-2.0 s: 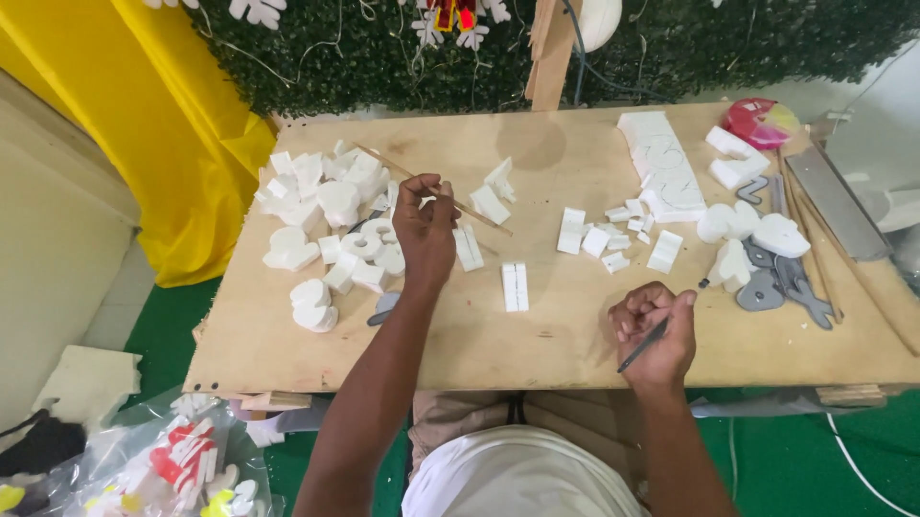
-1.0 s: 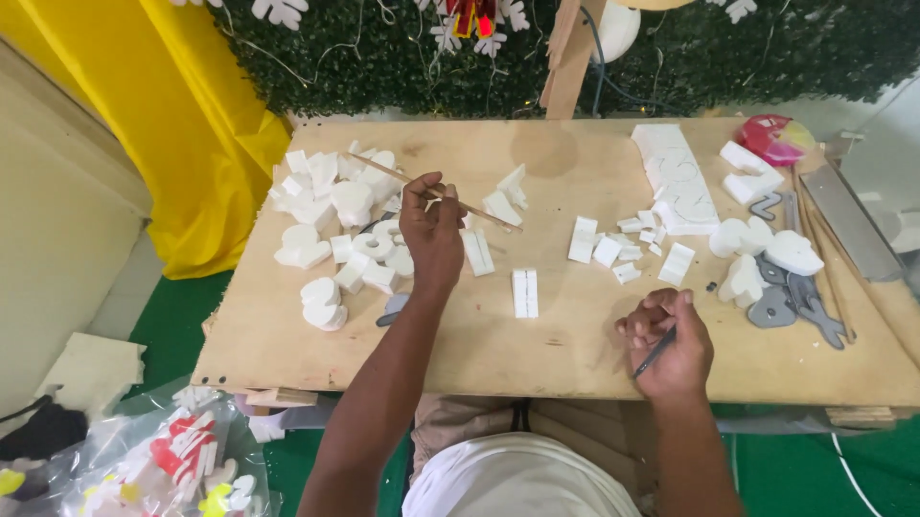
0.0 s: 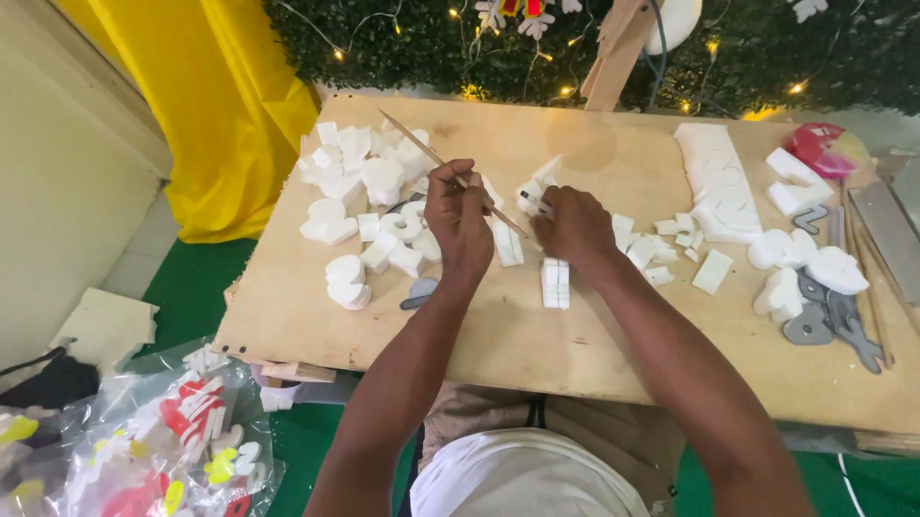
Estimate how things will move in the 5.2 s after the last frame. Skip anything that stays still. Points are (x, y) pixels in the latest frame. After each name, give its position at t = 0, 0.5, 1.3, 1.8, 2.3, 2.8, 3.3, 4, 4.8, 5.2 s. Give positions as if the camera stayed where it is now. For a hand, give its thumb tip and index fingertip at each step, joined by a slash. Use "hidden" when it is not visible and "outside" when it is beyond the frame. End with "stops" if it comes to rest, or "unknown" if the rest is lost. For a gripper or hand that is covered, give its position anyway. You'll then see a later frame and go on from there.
thin wooden stick: (457, 178) (521, 197) (561, 221) (545, 240) (532, 236) (515, 188) (515, 184) (544, 199) (554, 199) (552, 197)
grey pen: (538, 205) (688, 246) (653, 257) (685, 255) (687, 256) (639, 251) (604, 281) (601, 286) (591, 291) (589, 293)
white foam letter Y: (533, 200) (625, 211) (601, 235) (633, 227) (635, 230) (587, 241) (572, 278) (569, 280) stops
white foam piece with drawn line: (555, 283) (555, 283) (555, 283) (555, 283) (542, 266) (541, 275) stops
left hand: (472, 181)/(470, 167) (538, 214)/(544, 189) (590, 246)/(582, 237) (567, 268)/(557, 245) (548, 256)/(538, 241) (530, 203)/(532, 177) (528, 208)/(523, 166) (557, 227)/(558, 199) (563, 239)/(566, 208) (557, 238)/(567, 203)
right hand: (539, 220)/(546, 208) (651, 222)/(643, 216) (613, 252)/(610, 242) (653, 238)/(639, 231) (653, 241)/(640, 232) (605, 265)/(610, 257) (574, 299)/(593, 286) (579, 304)/(590, 293) (579, 301)/(581, 293) (581, 298)/(582, 288)

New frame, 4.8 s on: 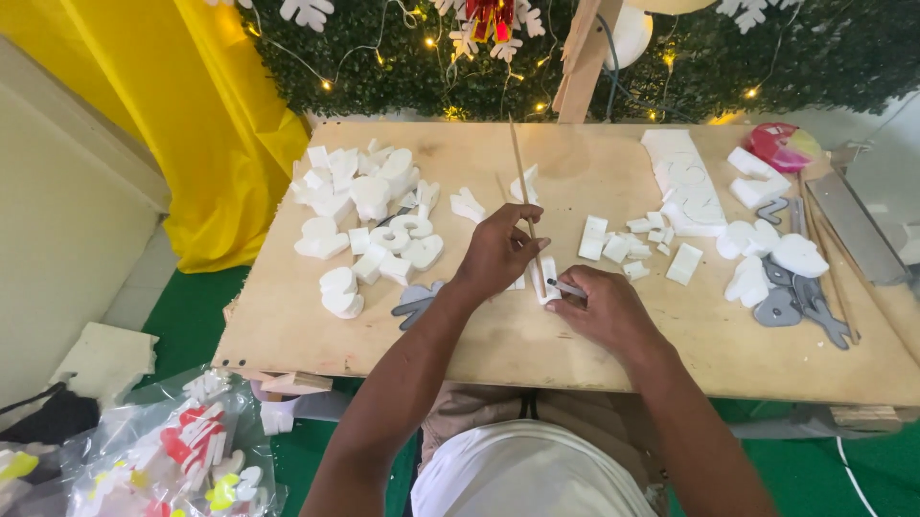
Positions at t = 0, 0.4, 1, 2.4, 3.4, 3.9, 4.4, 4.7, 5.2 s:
left hand: (539, 242)/(539, 213) (534, 242)/(540, 209) (528, 237)/(539, 212) (542, 252)/(549, 232) stops

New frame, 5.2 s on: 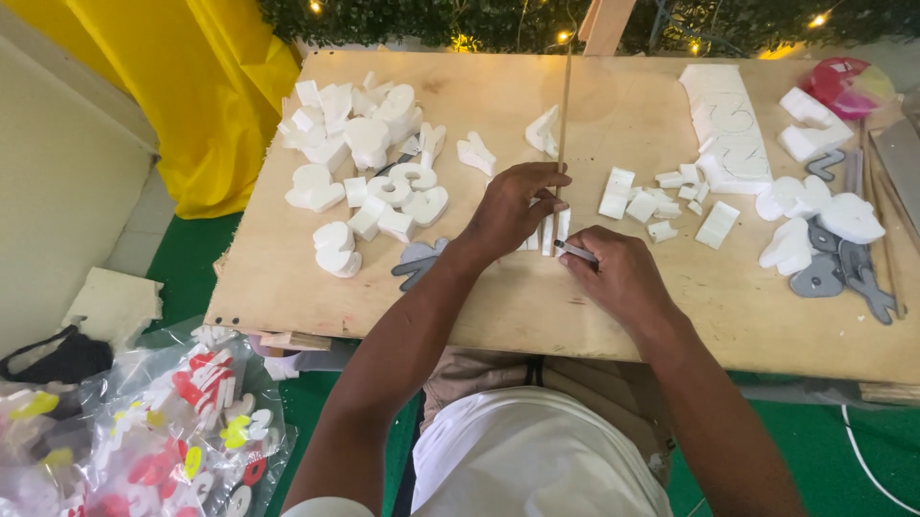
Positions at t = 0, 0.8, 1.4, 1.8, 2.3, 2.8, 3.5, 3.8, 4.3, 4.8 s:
grey pen: (576, 251) (576, 252) (576, 252) (577, 252) (661, 225) (655, 227) (596, 235) stops
right hand: (571, 255)/(569, 252) (571, 258)/(569, 254) (570, 257)/(568, 253) (571, 253)/(568, 250) (642, 220)/(614, 231) (652, 219)/(623, 218) (574, 261)/(571, 230) stops

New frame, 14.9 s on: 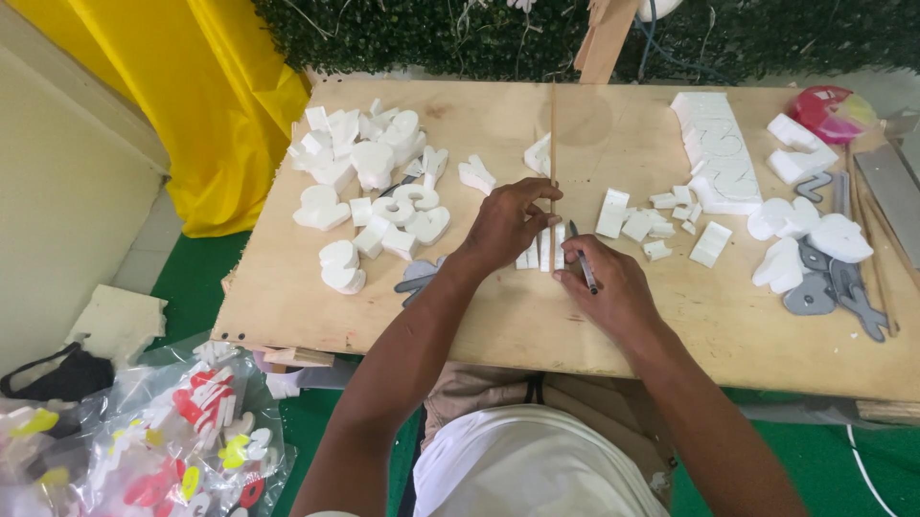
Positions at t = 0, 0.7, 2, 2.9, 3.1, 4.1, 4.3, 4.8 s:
grey pen: (582, 257) (599, 250) (590, 257) (589, 270) (605, 257) (586, 226) stops
right hand: (562, 275)/(565, 251) (584, 250)/(577, 236) (574, 255)/(571, 246) (568, 265)/(565, 257) (583, 251)/(581, 251) (570, 225)/(578, 237) (570, 232)/(580, 243) (564, 229)/(572, 240)

